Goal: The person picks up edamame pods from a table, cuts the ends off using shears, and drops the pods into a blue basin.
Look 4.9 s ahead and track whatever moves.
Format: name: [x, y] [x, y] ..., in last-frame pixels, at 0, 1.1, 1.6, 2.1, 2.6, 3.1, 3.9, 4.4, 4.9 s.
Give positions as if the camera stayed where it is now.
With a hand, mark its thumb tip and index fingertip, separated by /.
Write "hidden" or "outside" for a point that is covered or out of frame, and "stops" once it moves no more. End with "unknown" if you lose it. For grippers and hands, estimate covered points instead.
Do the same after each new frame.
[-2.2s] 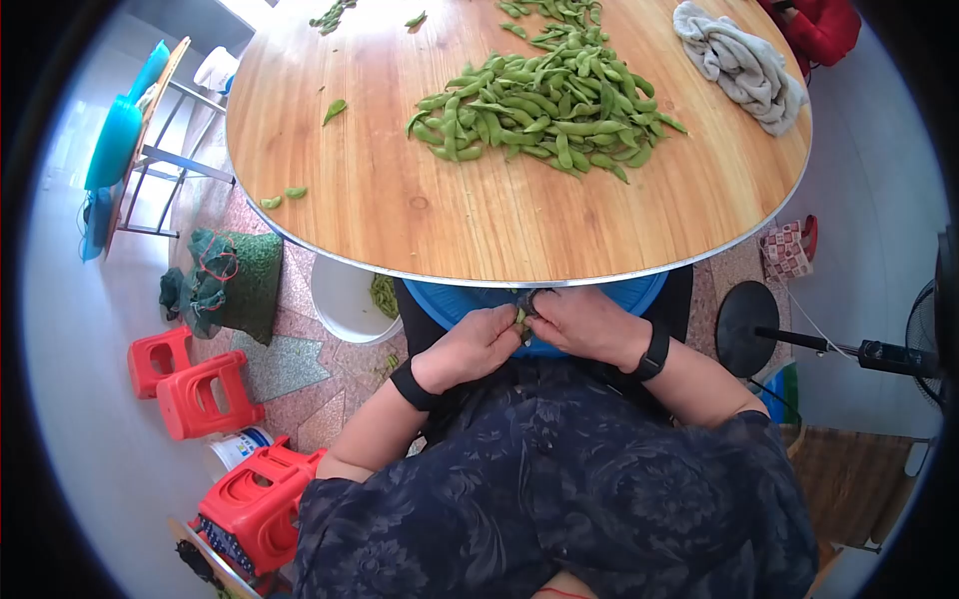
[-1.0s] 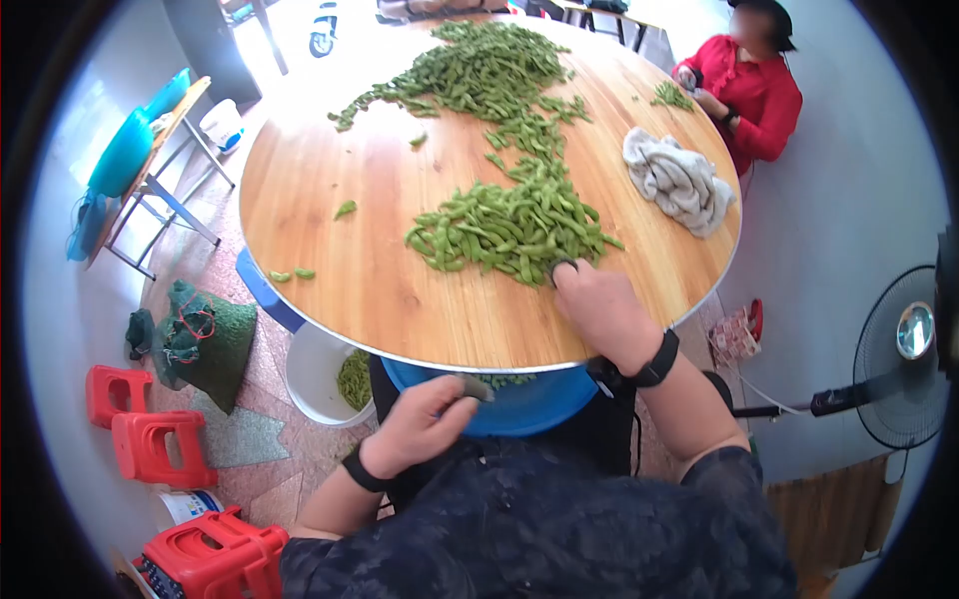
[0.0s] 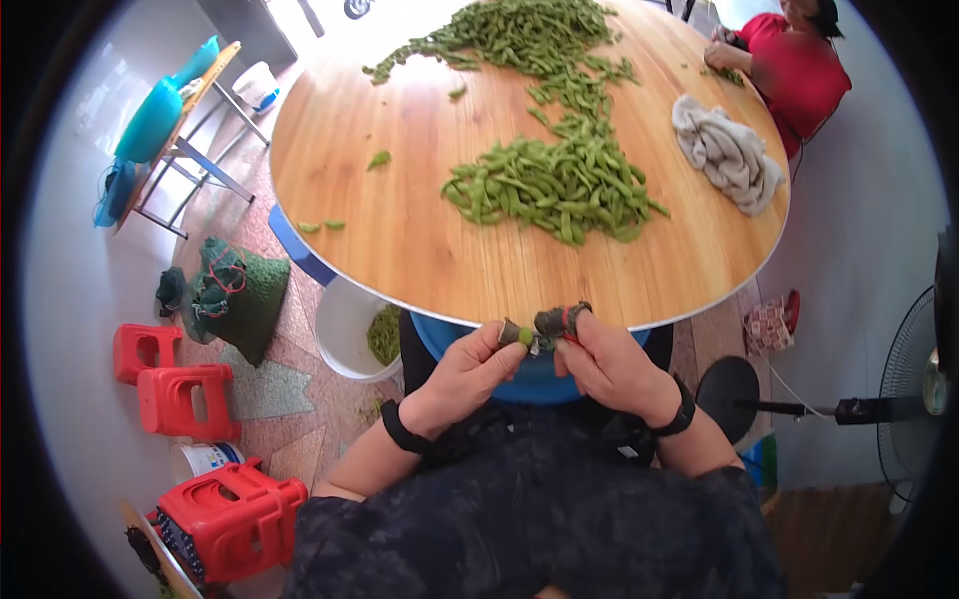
red-handled shears: [560, 335] [551, 357] [566, 337] [562, 331] [559, 324] [565, 337] [564, 361] [577, 374] [554, 351]
green edamame pod: hidden hidden hidden hidden hidden [536, 335] [539, 363] [546, 360] [536, 359]
left hand: [522, 347]/[527, 353] [527, 346]/[529, 359] [530, 350]/[529, 356] [328, 343]/[312, 313] [506, 321]/[521, 342] [534, 343]/[530, 356] [528, 360]/[527, 373] [529, 361]/[529, 371] [523, 357]/[516, 363]
right hand: [560, 348]/[573, 346] [551, 359]/[541, 345] [557, 352]/[562, 335] [571, 233]/[582, 216] [560, 319]/[540, 293] [562, 349]/[566, 343] [552, 367]/[543, 361] [555, 354]/[534, 351] [555, 360]/[554, 347]

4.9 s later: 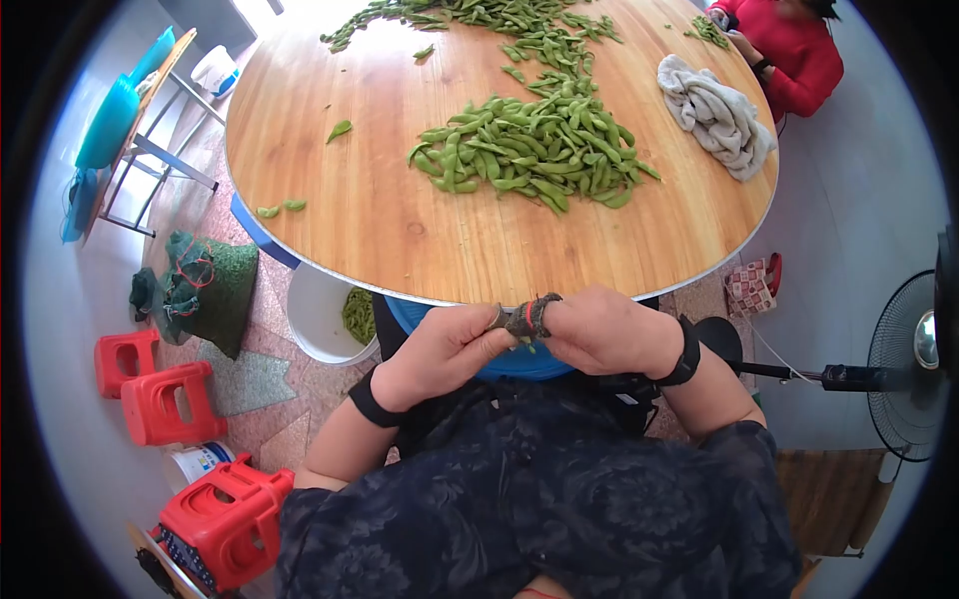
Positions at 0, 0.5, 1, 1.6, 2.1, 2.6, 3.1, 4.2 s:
red-handled shears: [545, 332] [564, 262] [583, 184] [584, 321] [571, 341] [565, 334] [561, 356] hidden
green edamame pod: hidden hidden hidden [521, 288] [528, 307] [534, 316] [519, 322] [511, 343]
left hand: [512, 341]/[503, 347] [304, 331]/[292, 306] [446, 317]/[472, 328] [507, 299]/[533, 296] [520, 325]/[518, 342] [531, 341]/[510, 338] [515, 348]/[508, 351] [513, 365]/[494, 368]
right hand: [546, 343]/[545, 329] [585, 191]/[592, 180] [556, 179]/[563, 159] [581, 287]/[557, 265] [554, 320]/[542, 319] [552, 325]/[545, 323] [531, 320]/[521, 327] [523, 350]/[536, 331]

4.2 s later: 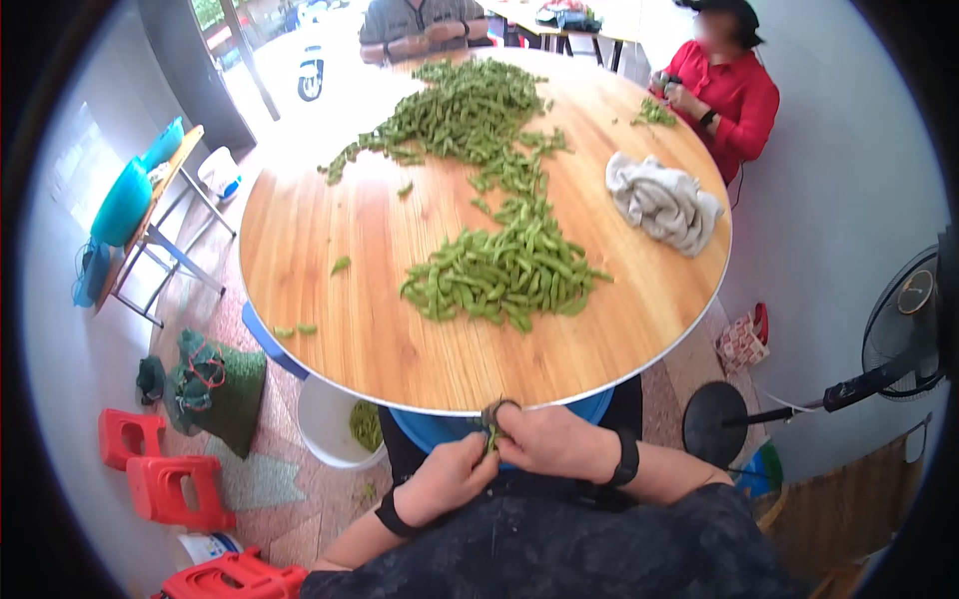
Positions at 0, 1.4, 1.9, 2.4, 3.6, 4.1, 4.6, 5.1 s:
red-handled shears: hidden [533, 420] [538, 395] [544, 367] [521, 420] [533, 440] [523, 434] [525, 472]
long green edamame pod: hidden hidden hidden [501, 370] [494, 416] [489, 421] [496, 429] [485, 447]
left hand: [497, 455]/[482, 459] [457, 451]/[449, 451] [344, 433]/[333, 411] [422, 401]/[459, 413] [494, 432]/[480, 436] [491, 441]/[479, 448] [496, 449]/[477, 452] [482, 464]/[466, 464]
right hand: [502, 442]/[511, 426] [513, 429]/[529, 413] [560, 273]/[572, 263] [528, 369]/[519, 344] [509, 419]/[508, 422] [520, 427]/[501, 425] [514, 431]/[505, 431] [492, 449]/[488, 455]

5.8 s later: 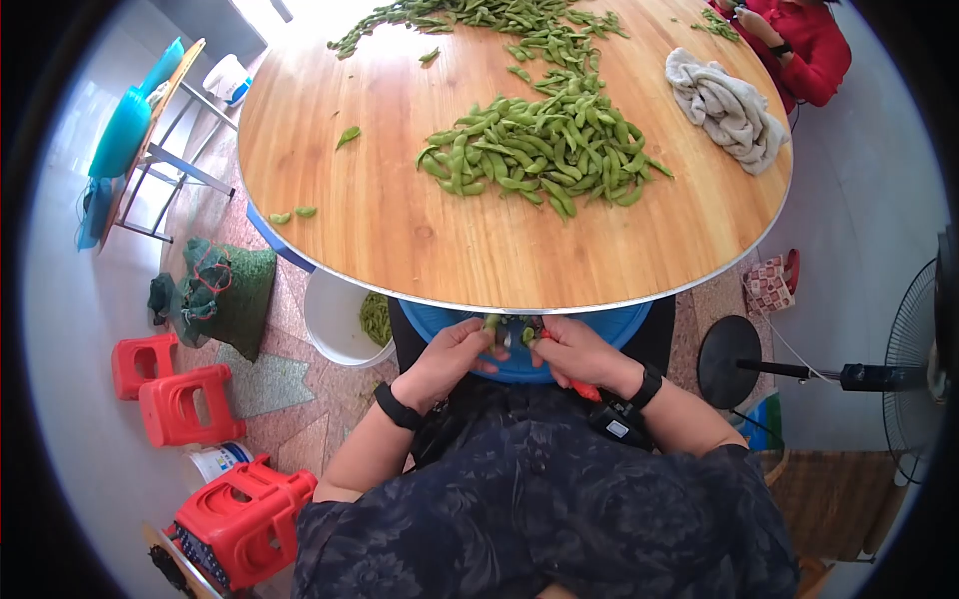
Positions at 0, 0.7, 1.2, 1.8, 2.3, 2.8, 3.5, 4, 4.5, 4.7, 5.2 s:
red-handled shears: [560, 359] [556, 354] [552, 349] [575, 363] [563, 366] [581, 363] [551, 342] [420, 292] [518, 321] [557, 324] [547, 340]
long green edamame pod: [493, 323] [415, 358] [512, 357] [529, 374] [536, 384] [535, 374] [481, 317] [346, 350] [486, 324] [475, 301] [508, 314]
left hand: [493, 333]/[502, 340] [409, 372]/[425, 377] [506, 365]/[511, 376] [518, 375]/[510, 390] [521, 383]/[534, 403] [529, 386]/[510, 375] [479, 324]/[488, 341] [347, 357]/[372, 338] [477, 341]/[482, 344] [467, 321]/[478, 333] [501, 337]/[497, 341]
right hand: [532, 343]/[530, 345] [458, 367]/[468, 353] [526, 358]/[530, 360] [551, 371]/[561, 362] [547, 381]/[535, 382] [556, 369]/[542, 359] [521, 337]/[510, 323] [387, 314]/[391, 285] [488, 333]/[491, 316] [543, 290]/[527, 288] [541, 332]/[518, 327]

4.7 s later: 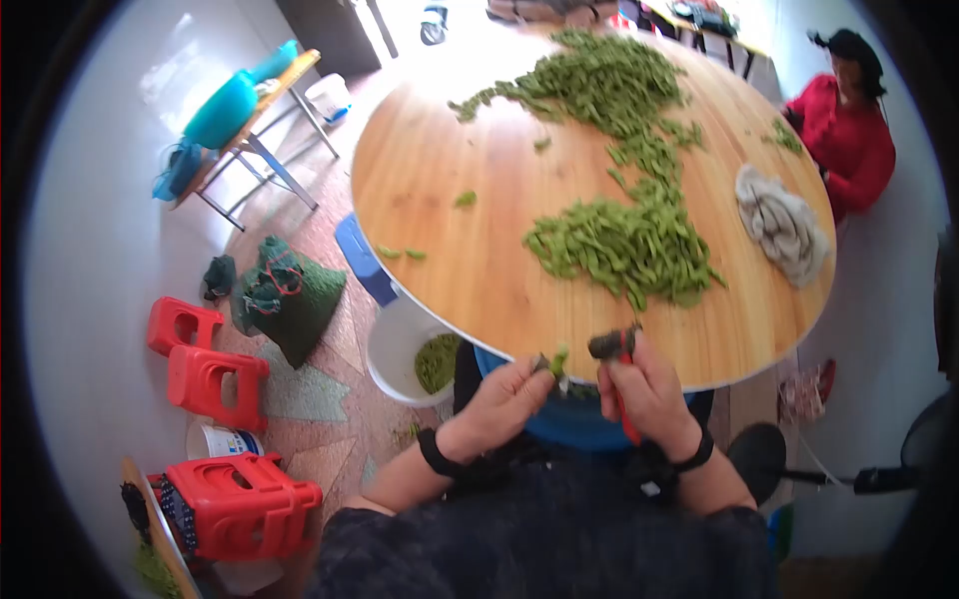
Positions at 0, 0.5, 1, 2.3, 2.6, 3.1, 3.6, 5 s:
red-handled shears: [620, 392] [609, 406] [612, 424] [593, 424] hidden hidden hidden [629, 407]
long green edamame pod: [559, 364] [581, 380] [582, 383] [565, 433] [569, 417] [460, 372] hidden hidden
left hand: [550, 379]/[555, 390] [571, 398]/[567, 400] [564, 393]/[569, 402] [551, 431]/[545, 442] [555, 418]/[545, 433] [452, 379]/[440, 389] [470, 365]/[478, 367] [586, 397]/[581, 398]
right hand: [615, 364]/[603, 361] [605, 398]/[588, 391] [597, 393]/[585, 394] [580, 431]/[590, 423] [591, 419]/[599, 408] [608, 423]/[605, 410] [669, 287]/[683, 276] [622, 394]/[614, 394]

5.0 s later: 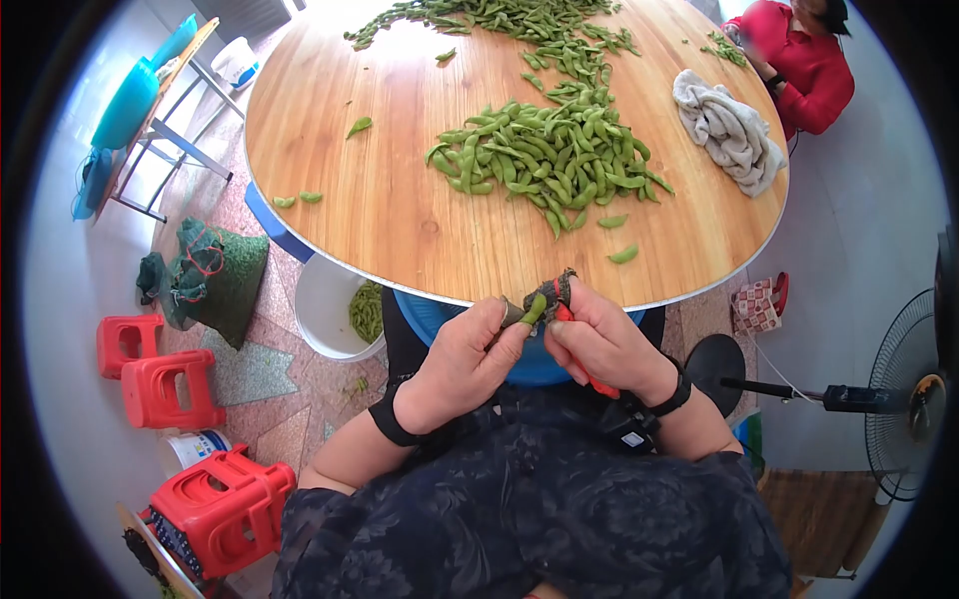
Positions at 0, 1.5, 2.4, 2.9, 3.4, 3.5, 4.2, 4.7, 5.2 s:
red-handled shears: [572, 338] [542, 370] [553, 351] hidden hidden hidden hidden [556, 335] hidden
green edamame pod: [533, 310] [494, 344] [491, 352] [501, 356] [509, 364] [506, 370] [511, 350] [523, 342] hidden
left hand: [519, 331]/[514, 333] [488, 345]/[481, 365] [477, 353]/[478, 372] [493, 347]/[502, 374] [498, 368]/[501, 383] [494, 375]/[500, 386] [502, 353]/[492, 368] [509, 355]/[497, 355] [327, 328]/[302, 302]
right hand: [562, 324]/[551, 325] [508, 343]/[508, 335] [524, 341]/[531, 346] [516, 364]/[531, 353] [521, 356]/[529, 355] [523, 363]/[526, 367] [523, 352]/[543, 343] [532, 340]/[540, 330] [628, 287]/[624, 266]

